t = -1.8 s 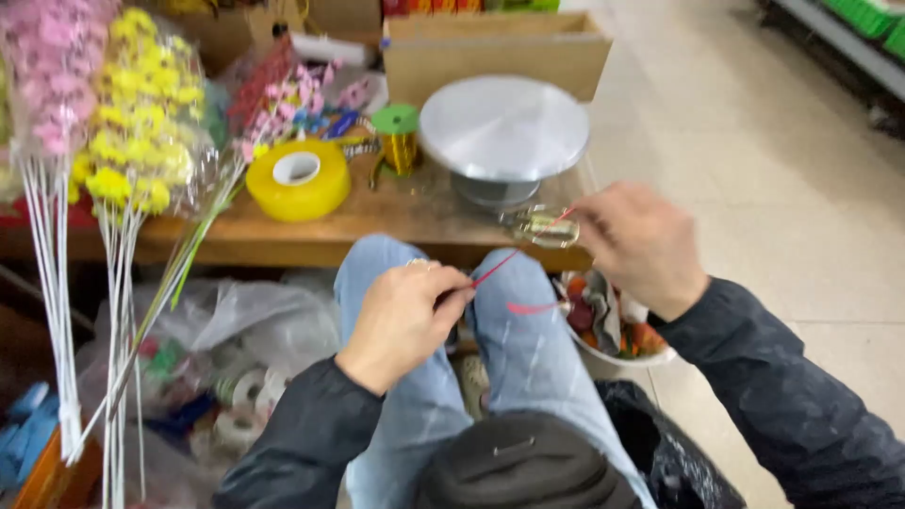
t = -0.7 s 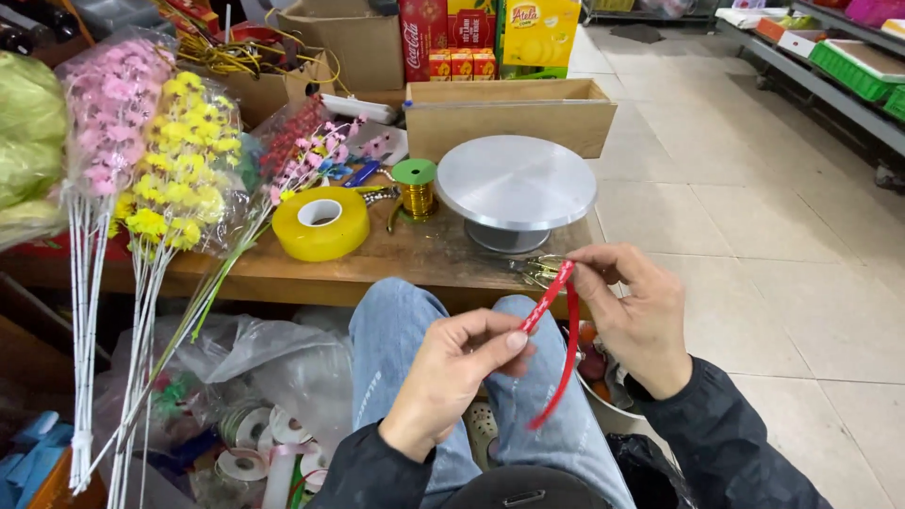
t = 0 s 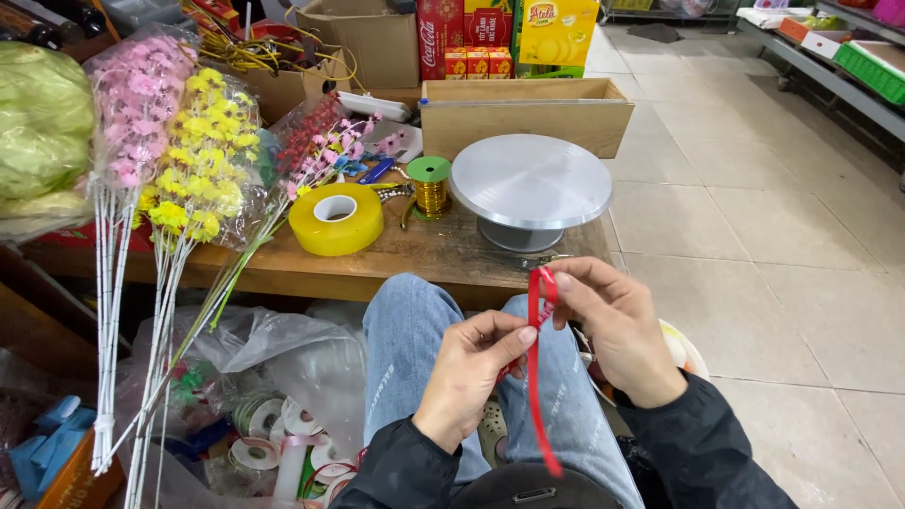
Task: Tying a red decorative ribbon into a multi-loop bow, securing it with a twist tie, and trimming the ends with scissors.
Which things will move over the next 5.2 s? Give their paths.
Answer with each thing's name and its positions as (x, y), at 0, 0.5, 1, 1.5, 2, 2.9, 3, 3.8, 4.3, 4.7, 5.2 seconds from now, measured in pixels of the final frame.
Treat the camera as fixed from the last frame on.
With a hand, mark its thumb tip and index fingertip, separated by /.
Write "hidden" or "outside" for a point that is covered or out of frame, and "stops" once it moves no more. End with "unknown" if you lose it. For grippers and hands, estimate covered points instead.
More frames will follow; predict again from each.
red printed ribbon: (537, 311) (539, 321) (544, 330) (546, 338) (577, 325) (586, 367) (585, 373) (524, 379) (518, 380) (521, 379) (528, 375)
left hand: (532, 333)/(534, 337) (531, 335)/(533, 337) (535, 345)/(536, 344) (537, 349)/(536, 343) (471, 374)/(472, 388) (439, 386)/(453, 384) (437, 387)/(443, 394) (491, 385)/(486, 357) (515, 404)/(509, 362) (516, 407)/(510, 361) (488, 404)/(511, 382)
right hand: (557, 280)/(544, 275) (540, 326)/(545, 338) (547, 347)/(536, 341) (542, 347)/(536, 341) (595, 314)/(585, 313) (601, 353)/(594, 353) (592, 364)/(586, 365) (521, 373)/(514, 376) (514, 387)/(503, 378) (511, 384)/(501, 377) (550, 370)/(536, 364)

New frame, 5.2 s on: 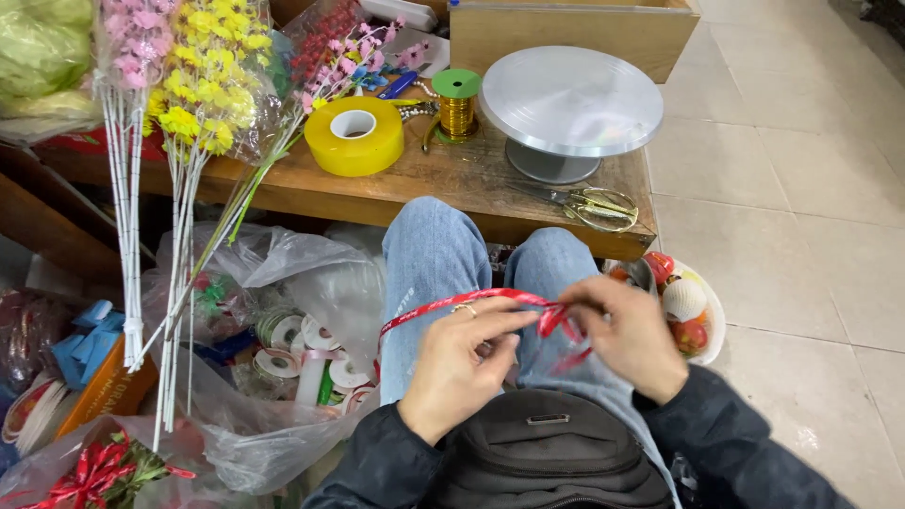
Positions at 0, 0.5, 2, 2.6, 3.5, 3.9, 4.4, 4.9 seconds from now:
red printed ribbon: (553, 314) (650, 276) (534, 293) (531, 297) (602, 271) (707, 284) (647, 278) (649, 269)
left hand: (510, 339)/(536, 319) (515, 312)/(534, 295) (515, 321)/(516, 272) (518, 326)/(526, 273) (468, 346)/(482, 336) (419, 308)/(434, 303) (445, 240)/(424, 249) (459, 248)/(452, 245)
right hand: (574, 310)/(560, 303) (709, 258)/(687, 258) (521, 307)/(509, 296) (513, 310)/(503, 297) (590, 269)/(593, 262) (736, 276)/(749, 265) (648, 276)/(652, 267) (652, 266)/(660, 260)

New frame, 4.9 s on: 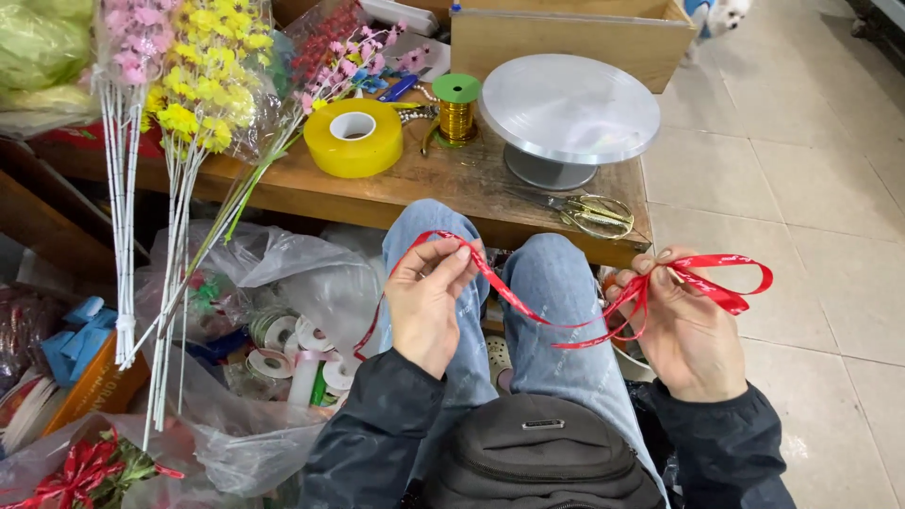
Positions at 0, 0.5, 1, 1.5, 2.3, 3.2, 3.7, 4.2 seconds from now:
red printed ribbon: (653, 276) (615, 287) (620, 284) (607, 288) (548, 301) (542, 303) (542, 304) (610, 324)
left hand: (463, 250)/(457, 247) (465, 256)/(455, 239) (442, 254)/(430, 249) (460, 251)/(445, 249) (516, 311)/(501, 264) (529, 329)/(520, 273) (535, 333)/(525, 274) (501, 296)/(506, 271)
right hand: (656, 272)/(664, 266) (604, 283)/(607, 278) (623, 279)/(627, 273) (603, 284)/(607, 275) (534, 303)/(529, 296) (527, 301)/(521, 294) (532, 303)/(525, 294) (634, 315)/(609, 311)

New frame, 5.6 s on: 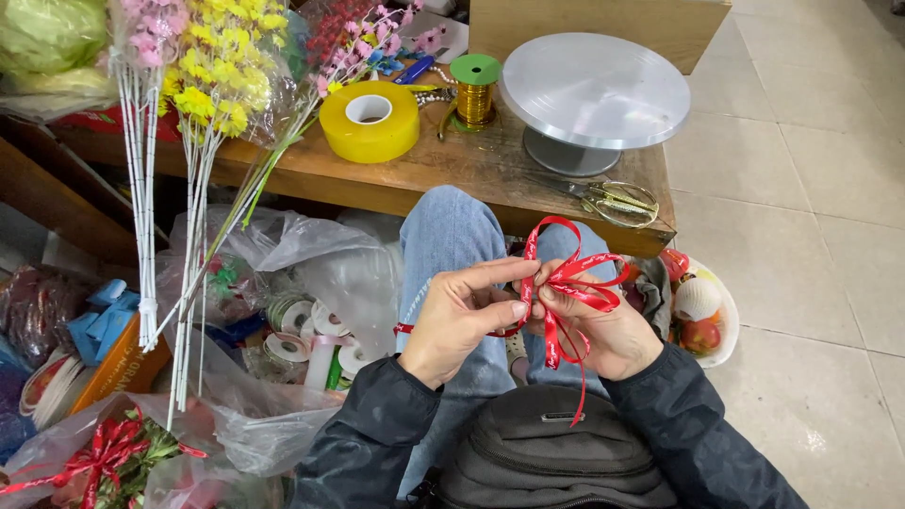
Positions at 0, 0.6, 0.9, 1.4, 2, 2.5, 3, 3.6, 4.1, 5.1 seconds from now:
red printed ribbon: (554, 288) (556, 290) (606, 279) (678, 298) (599, 278) (606, 271) (558, 298) (548, 302) (591, 325) (791, 237)
left hand: (533, 313)/(536, 266) (535, 310)/(539, 263) (508, 333)/(514, 319) (416, 289)/(423, 279) (486, 262)/(479, 235) (470, 257)/(448, 226) (513, 306)/(507, 259) (525, 318)/(527, 262) (504, 290)/(513, 268) (553, 266)/(579, 243)
right hand: (536, 289)/(531, 276) (536, 286)/(540, 268) (598, 270)/(605, 226) (681, 292)/(691, 288) (584, 278)/(589, 264) (598, 263)/(602, 255) (534, 295)/(533, 284) (531, 303)/(521, 285) (607, 303)/(586, 320) (830, 202)/(804, 205)

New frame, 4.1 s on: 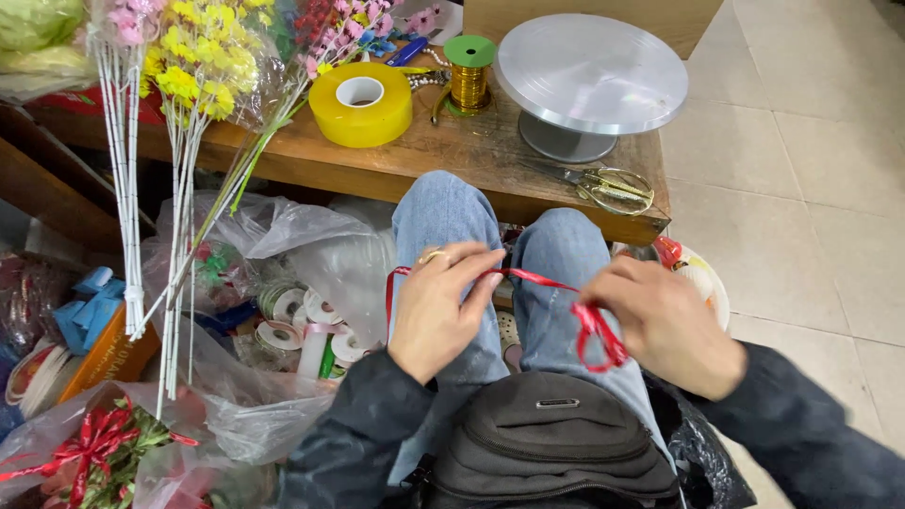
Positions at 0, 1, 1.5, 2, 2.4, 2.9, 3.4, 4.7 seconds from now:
red printed ribbon: (585, 311) (791, 220) (644, 240) (566, 277) (559, 276) stops
left hand: (498, 275)/(507, 254) (549, 249)/(576, 225) (515, 258)/(543, 251) (510, 295)/(514, 256) (528, 300)/(526, 249) (534, 300)/(531, 248) stops
right hand: (602, 288)/(580, 306) (829, 185)/(803, 188) (618, 235)/(628, 218) (540, 274)/(540, 265) (529, 278)/(525, 265) (532, 277)/(529, 259) (528, 288)/(519, 269) (534, 286)/(529, 271)

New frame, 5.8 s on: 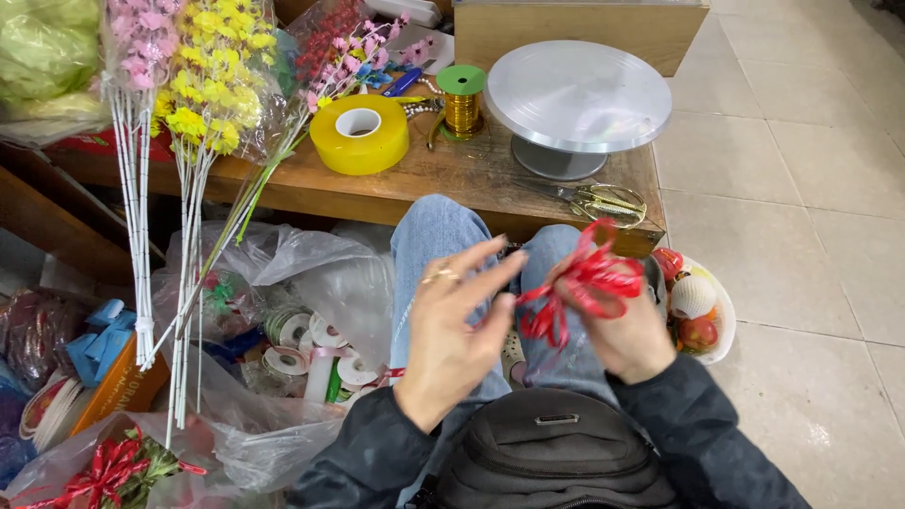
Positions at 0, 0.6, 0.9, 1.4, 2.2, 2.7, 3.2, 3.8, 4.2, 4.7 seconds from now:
red printed ribbon: (577, 280) (677, 269) (808, 249) (674, 325) (613, 306) (562, 304) (553, 307) (560, 313) (614, 342) (704, 218)
left hand: (501, 295)/(521, 255) (453, 325)/(478, 314) (439, 145)/(488, 93) (497, 302)/(513, 307) (492, 259)/(470, 255) (518, 316)/(518, 278) (534, 328)/(529, 282) (528, 334)/(539, 293) (548, 307)/(564, 314) (550, 273)/(607, 279)
right hand: (551, 288)/(556, 270) (666, 269)/(682, 252) (799, 249)/(838, 241) (750, 331)/(677, 325) (595, 309)/(609, 294) (541, 302)/(539, 290) (534, 305)/(525, 293) (544, 308)/(534, 304) (629, 312)/(611, 320) (747, 166)/(730, 158)

